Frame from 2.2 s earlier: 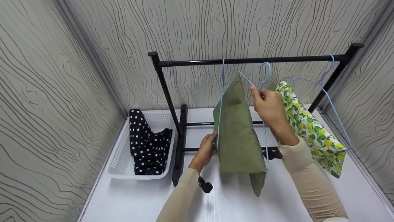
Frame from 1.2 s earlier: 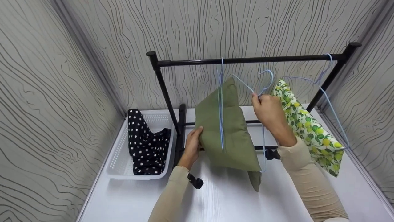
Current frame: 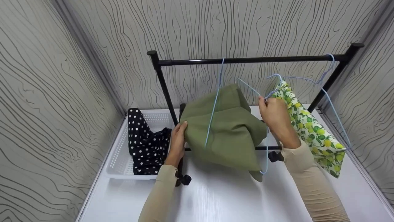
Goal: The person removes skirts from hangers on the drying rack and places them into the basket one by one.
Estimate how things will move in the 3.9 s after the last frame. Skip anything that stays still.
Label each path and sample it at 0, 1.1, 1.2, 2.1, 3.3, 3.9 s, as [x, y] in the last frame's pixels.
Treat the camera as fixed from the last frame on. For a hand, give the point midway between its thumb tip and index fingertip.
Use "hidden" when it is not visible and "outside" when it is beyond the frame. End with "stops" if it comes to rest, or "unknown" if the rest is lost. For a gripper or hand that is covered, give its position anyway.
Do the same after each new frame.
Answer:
olive green skirt: [223, 129] [223, 131] [223, 131] [194, 136] [171, 121] [163, 119]
light blue wire hanger: [262, 119] [265, 120] [266, 120] [268, 118] [270, 111] [269, 102]
left hand: [192, 127] [186, 122] [184, 123] [175, 117] [153, 101] [138, 97]
right hand: [267, 111] [270, 112] [271, 111] [275, 109] [272, 98] [271, 90]

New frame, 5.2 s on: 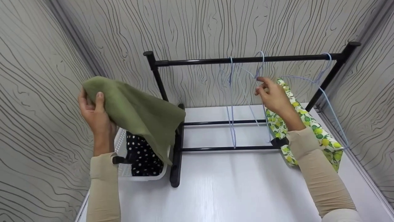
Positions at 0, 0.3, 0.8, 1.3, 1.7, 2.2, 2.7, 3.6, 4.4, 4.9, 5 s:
olive green skirt: [140, 114] [132, 110] [115, 108] [126, 118] [134, 125] [142, 130] [150, 136] [147, 137] [142, 140] stops
light blue wire hanger: [258, 100] [254, 100] [249, 104] [243, 103] stops
left hand: [98, 93] [92, 91] [90, 88] [107, 99] [118, 105] [130, 113] [141, 122] [157, 137] [159, 145] stops
right hand: [261, 88] [258, 90] [252, 92] [251, 94] [252, 95] [252, 96] [251, 96] [256, 94] [276, 89] [289, 87] [292, 87]

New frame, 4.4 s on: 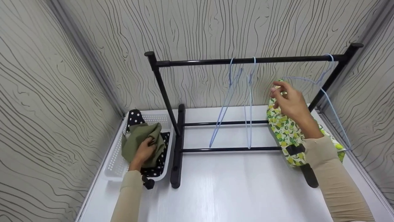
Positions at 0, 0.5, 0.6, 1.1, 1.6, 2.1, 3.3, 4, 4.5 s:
lemon print skirt: [295, 131] [295, 131] [295, 131] [295, 131] [295, 131] [299, 132] [285, 129] [286, 135] [282, 133]
light blue wire hanger: [321, 104] [321, 104] [321, 104] [321, 104] [317, 100] [315, 102] [306, 103] [304, 105] [300, 103]
left hand: [159, 145] [159, 148] [159, 147] [158, 146] [157, 143] [154, 140] [160, 139] [163, 138] [168, 137]
right hand: [277, 90] [290, 88] [293, 88] [307, 88] [327, 88] [325, 86] [309, 91] [304, 92] [299, 91]

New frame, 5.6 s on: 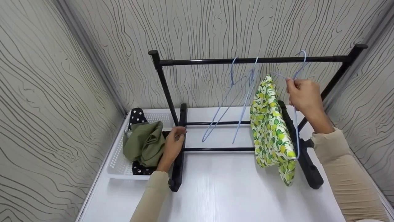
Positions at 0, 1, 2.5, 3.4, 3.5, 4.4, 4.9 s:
lemon print skirt: [271, 129] [263, 131] [253, 132] [247, 136] [248, 136] [247, 139] [241, 139]
light blue wire hanger: [292, 105] [283, 107] [271, 111] [268, 111] [268, 111] [267, 115] [267, 117]
left hand: [189, 136] [213, 137] [235, 138] [232, 141] [233, 142] [228, 138] [219, 131]
right hand: [291, 92] [281, 94] [271, 97] [268, 99] [267, 99] [268, 104] [272, 107]

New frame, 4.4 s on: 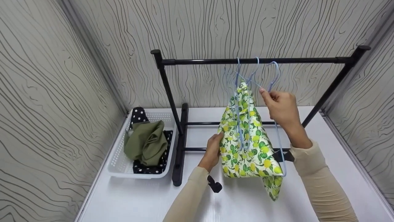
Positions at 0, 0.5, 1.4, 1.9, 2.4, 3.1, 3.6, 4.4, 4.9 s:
lemon print skirt: [247, 139] [242, 140] [231, 131] [230, 131] [228, 132] [207, 137] [193, 129] [174, 120] [165, 117]
light blue wire hanger: [268, 116] [268, 118] [267, 118] [267, 119] [267, 120] [270, 124] [274, 121] [282, 119] [284, 117]
left hand: [229, 138] [220, 131] [197, 121] [192, 119] [192, 118] [182, 113] [176, 114] [156, 99] [142, 97]
right hand: [269, 105] [273, 108] [270, 109] [270, 111] [270, 113] [272, 114] [277, 112] [285, 107] [287, 107]

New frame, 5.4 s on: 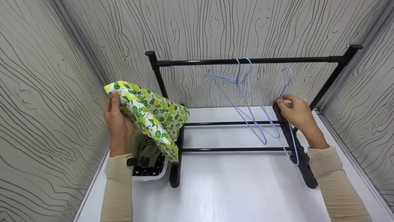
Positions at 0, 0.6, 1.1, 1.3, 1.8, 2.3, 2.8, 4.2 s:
lemon print skirt: [151, 116] [139, 116] [131, 115] [128, 114] [120, 112] [134, 125] [142, 133] [142, 136]
light blue wire hanger: [280, 114] [278, 109] [277, 107] [276, 106] [273, 103] [271, 105] stops
left hand: [123, 96] [106, 96] [97, 94] [95, 94] [87, 90] [118, 104] [134, 114] [164, 148]
right hand: [283, 105] [281, 99] [280, 96] [278, 95] [275, 93] [272, 94] [271, 98] [269, 107]

